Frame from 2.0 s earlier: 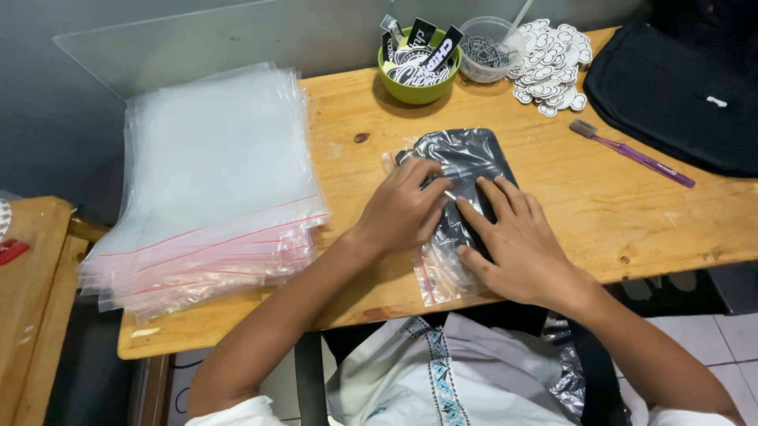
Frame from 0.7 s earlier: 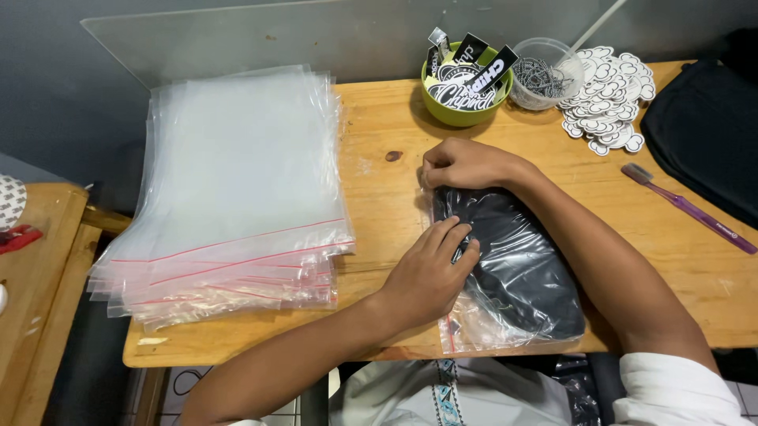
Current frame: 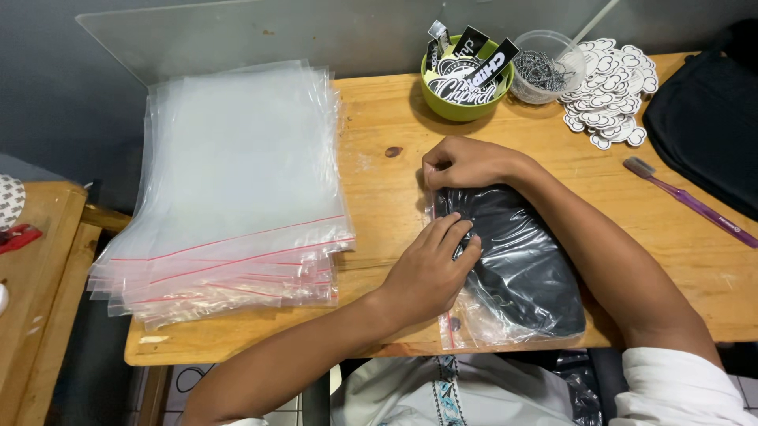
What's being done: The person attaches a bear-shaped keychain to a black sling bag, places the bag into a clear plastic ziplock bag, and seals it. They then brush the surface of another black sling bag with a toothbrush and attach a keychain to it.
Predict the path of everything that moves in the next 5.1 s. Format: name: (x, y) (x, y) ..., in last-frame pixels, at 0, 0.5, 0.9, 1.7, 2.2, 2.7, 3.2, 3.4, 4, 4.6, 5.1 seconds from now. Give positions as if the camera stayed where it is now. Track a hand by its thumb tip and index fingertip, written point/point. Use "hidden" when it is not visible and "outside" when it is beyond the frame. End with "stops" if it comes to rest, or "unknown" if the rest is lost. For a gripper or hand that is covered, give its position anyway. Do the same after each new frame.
black sling bag in clear ziplock bag: (507, 260) (506, 262) (507, 263) (509, 262) (494, 251) (593, 280) outside outside outside stops
left hand: (467, 262)/(477, 242) (469, 262)/(478, 242) (471, 263)/(479, 242) (473, 262)/(479, 240) (447, 228)/(423, 210) (499, 224)/(498, 226) outside outside outside (496, 274)/(506, 263) (668, 201)/(665, 183)
right hand: (424, 182)/(435, 192) (426, 194)/(438, 195) (422, 198)/(432, 200) (430, 177)/(437, 182) (474, 263)/(517, 196) outside outside outside outside (640, 321)/(636, 306) outside

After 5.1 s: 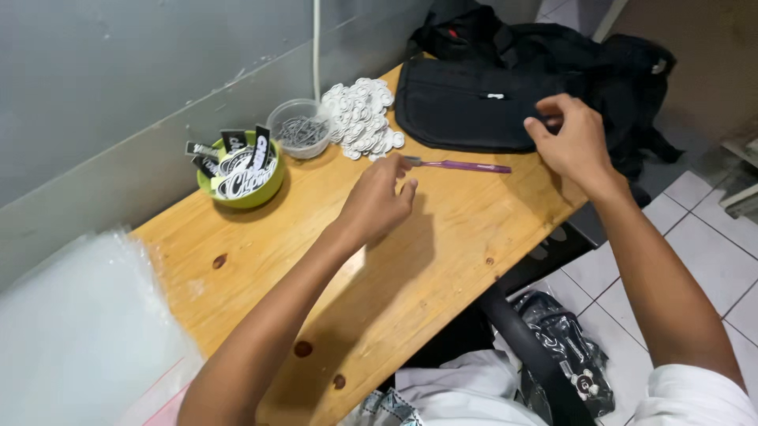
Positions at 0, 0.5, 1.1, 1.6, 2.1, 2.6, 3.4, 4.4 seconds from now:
black sling bag with buckle strap: (476, 104) (480, 104) (510, 48) outside (498, 246) (336, 287) (324, 287) (323, 287)
purple toothbrush: (457, 166) (457, 166) (457, 166) (457, 166) (457, 166) (457, 166) (422, 158) (308, 214)
left hand: (412, 185)/(408, 171) (446, 108)/(406, 87) (436, 94)/(404, 85) (444, 49)/(439, 53) (359, 222)/(353, 198) (269, 247)/(241, 209) (278, 306)/(254, 277) (276, 311)/(252, 283)
right hand: (526, 128)/(537, 112) (547, 96)/(573, 82) (598, 4)/outside outside (626, 249)/(675, 254) (431, 325)/(434, 303) (427, 178)/(432, 170) (321, 227)/(314, 221)

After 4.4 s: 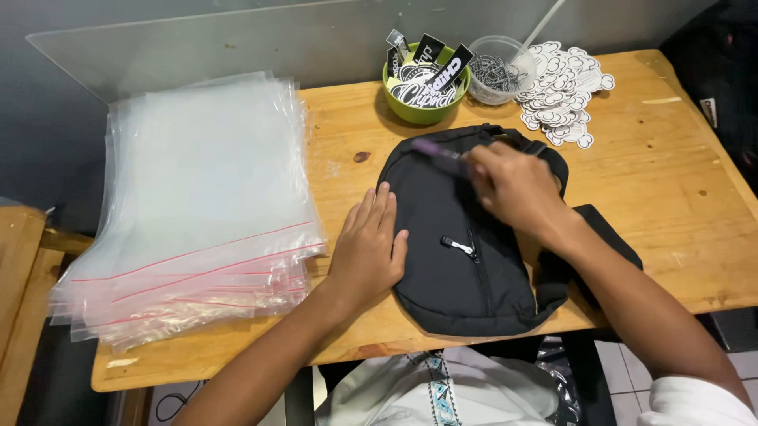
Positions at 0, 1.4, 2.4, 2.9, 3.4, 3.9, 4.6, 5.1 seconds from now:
purple toothbrush: (462, 160) (442, 169) (509, 316) (566, 314) (551, 254) (529, 182) (497, 206) (494, 183)
left hand: (406, 234)/(394, 197) (383, 228)/(367, 183) (433, 265)/(444, 230) (434, 265)/(446, 229) (434, 266)/(446, 231) (433, 266)/(445, 230) (431, 263)/(442, 229) (416, 249)/(424, 208)
right hand: (480, 179)/(475, 171) (453, 186)/(447, 178) (535, 327)/(533, 325) (606, 339)/(604, 334) (586, 270)/(588, 268) (551, 206)/(552, 197) (522, 219)/(508, 208) (512, 209)/(500, 194)

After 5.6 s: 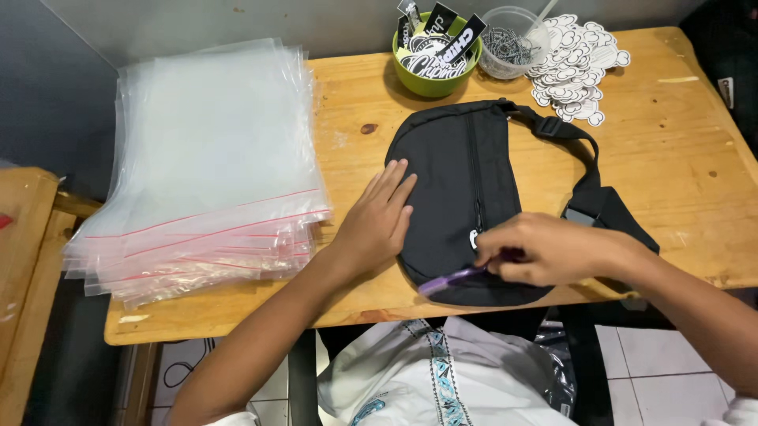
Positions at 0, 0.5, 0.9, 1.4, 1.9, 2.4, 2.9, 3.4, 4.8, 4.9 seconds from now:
purple toothbrush: (471, 272) (491, 215) (469, 144) (487, 226) (587, 274) (534, 206) (537, 149) (574, 306) (557, 132) (552, 180)
left hand: (408, 207)/(414, 176) (410, 210)/(418, 183) (410, 211)/(418, 184) (408, 210)/(417, 182) (409, 212)/(418, 184) (409, 211)/(419, 184) (411, 211)/(419, 184) (407, 213)/(420, 186) (397, 189)/(394, 201) (398, 200)/(381, 221)
right hand: (496, 268)/(490, 270) (515, 220)/(504, 213) (487, 154)/(481, 144) (515, 246)/(508, 240) (604, 289)/(606, 284) (563, 215)/(558, 208) (547, 170)/(545, 160) (601, 318)/(597, 319) (524, 183)/(572, 171) (524, 220)/(568, 212)

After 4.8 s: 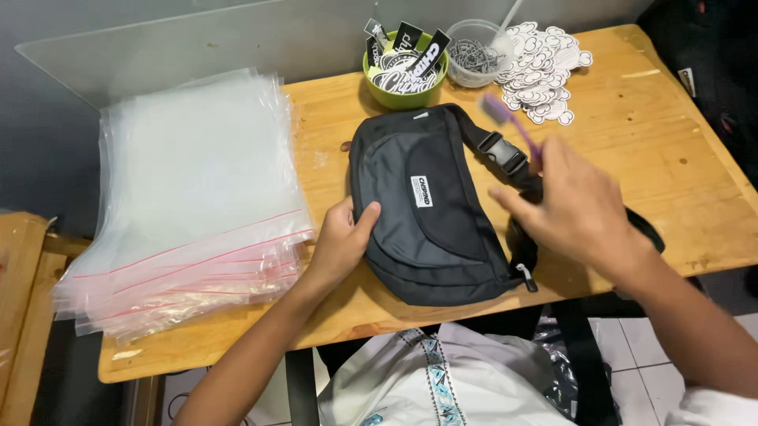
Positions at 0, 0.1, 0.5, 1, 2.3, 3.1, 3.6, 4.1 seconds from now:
black sling bag with buckle strap: (426, 207) (427, 212) (436, 208) (440, 223) stops
purple toothbrush: (525, 136) (527, 182) (529, 155) (431, 212) (429, 151) (464, 144) (462, 133) (440, 249)
left hand: (377, 204)/(375, 215) (379, 214)/(366, 236) (382, 215)/(359, 216) (386, 224)/(376, 200) (409, 183)/(400, 168) (410, 186)/(401, 156) (394, 188)/(385, 153) (376, 180)/(382, 163)
right hand: (498, 188)/(543, 172) (503, 223)/(545, 212) (528, 179)/(541, 177) (454, 196)/(438, 184) (444, 154)/(442, 146) (485, 153)/(481, 143) (482, 145)/(475, 138) (462, 256)/(457, 249)

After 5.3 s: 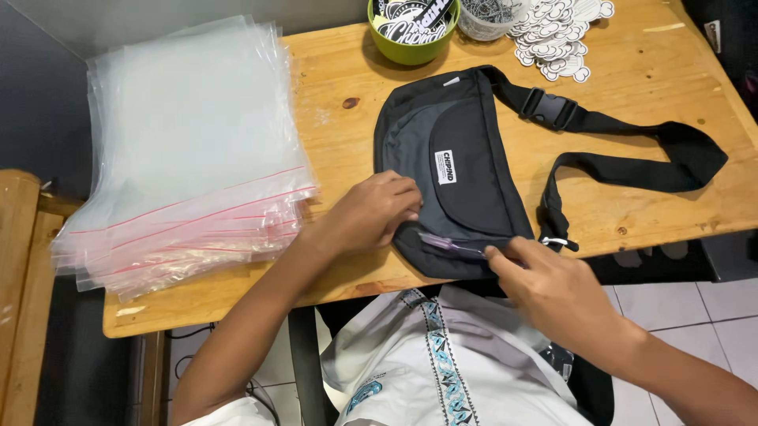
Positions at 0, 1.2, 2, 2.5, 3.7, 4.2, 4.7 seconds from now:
black sling bag with buckle strap: (448, 178) (447, 166) (450, 169) (449, 178) (465, 189) stops
purple toothbrush: (474, 251) (538, 241) (504, 88) (472, 237) (499, 223) (398, 223) (477, 229)
left hand: (417, 212)/(412, 212) (453, 221)/(458, 184) (450, 225)/(459, 189) (377, 214)/(415, 190) (433, 190)/(395, 196) (427, 189)/(432, 200) (426, 189)/(430, 196)
right hand: (516, 273)/(497, 257) (566, 260)/(564, 250) (516, 116)/(512, 98) (472, 278)/(486, 236) (513, 232)/(535, 225) (426, 233)/(416, 230) (509, 235)/(493, 235)

